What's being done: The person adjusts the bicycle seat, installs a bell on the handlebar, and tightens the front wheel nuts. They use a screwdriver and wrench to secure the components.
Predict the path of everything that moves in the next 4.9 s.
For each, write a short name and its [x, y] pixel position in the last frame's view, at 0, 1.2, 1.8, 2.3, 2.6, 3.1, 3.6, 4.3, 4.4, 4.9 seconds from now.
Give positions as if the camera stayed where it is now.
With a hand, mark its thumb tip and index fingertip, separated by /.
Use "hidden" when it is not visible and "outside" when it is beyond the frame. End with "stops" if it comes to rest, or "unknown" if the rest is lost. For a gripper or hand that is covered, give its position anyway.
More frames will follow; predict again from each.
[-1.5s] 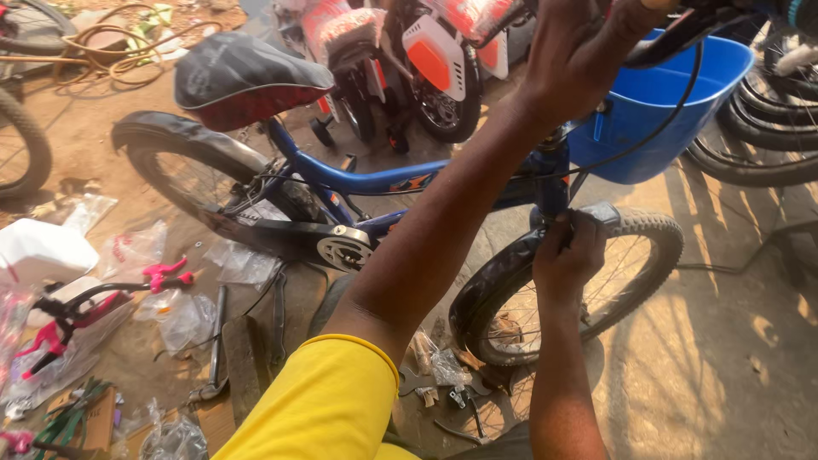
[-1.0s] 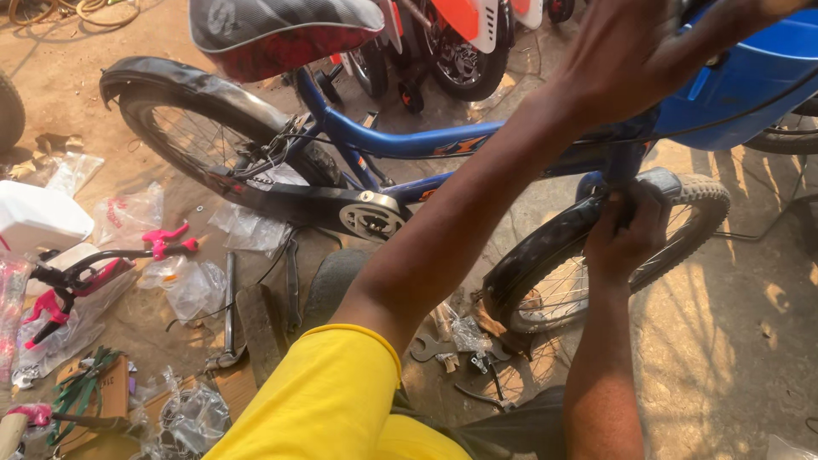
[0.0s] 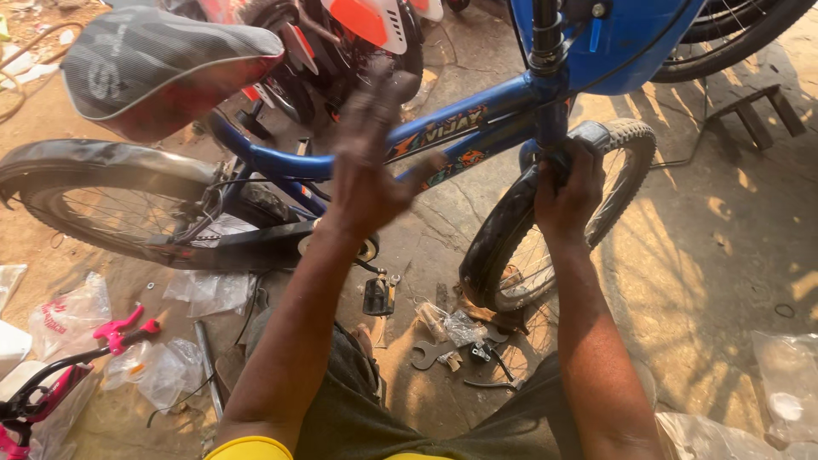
blue bicycle with basket: [409, 144] [463, 146] [429, 146] [421, 148] [424, 149] [429, 155] [437, 151] [437, 153] [438, 151] [411, 158]
left hand: [435, 153]/[392, 80] [475, 160]/[449, 119] [474, 143]/[434, 109] [487, 157]/[462, 115] [466, 150]/[453, 122] [527, 190]/[521, 165] [489, 236]/[491, 219] [492, 253]/[498, 246] [492, 252]/[497, 246] [526, 236]/[540, 221]
right hand: [546, 161]/[565, 141] [589, 180]/[604, 160] [578, 191]/[576, 154] [562, 193]/[576, 156] [554, 204]/[572, 151] [558, 217]/[597, 152] [554, 213]/[593, 152] [558, 214]/[595, 154] [560, 216]/[596, 157] [547, 219]/[585, 160]

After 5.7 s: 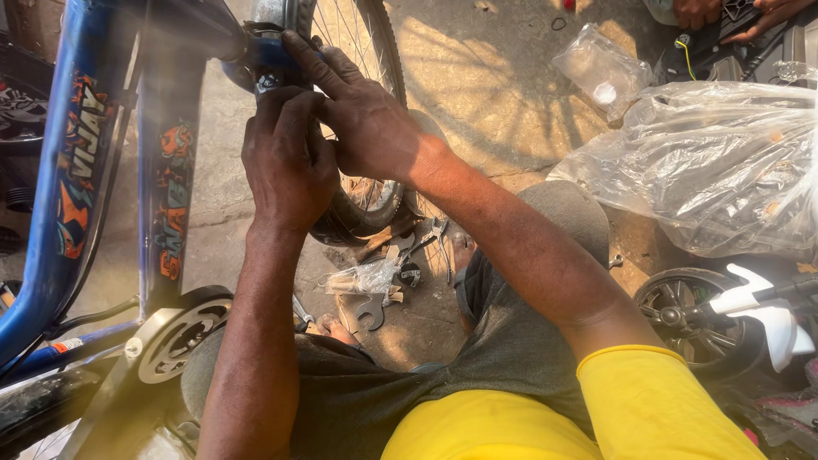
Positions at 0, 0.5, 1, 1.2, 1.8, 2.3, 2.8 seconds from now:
blue bicycle with basket: [70, 217] [71, 215] [70, 220] [72, 220] [155, 175] [74, 208] [72, 214]
left hand: [312, 129]/[316, 101] [308, 121]/[307, 98] [298, 121]/[287, 97] [294, 119]/[282, 98] [332, 112]/[326, 95] [324, 119]/[315, 93] [292, 140]/[278, 122]
right hand: [325, 129]/[296, 98] [331, 124]/[294, 98] [323, 129]/[293, 94] [332, 129]/[303, 100] [339, 136]/[311, 95] [331, 121]/[317, 81] [312, 115]/[299, 57]

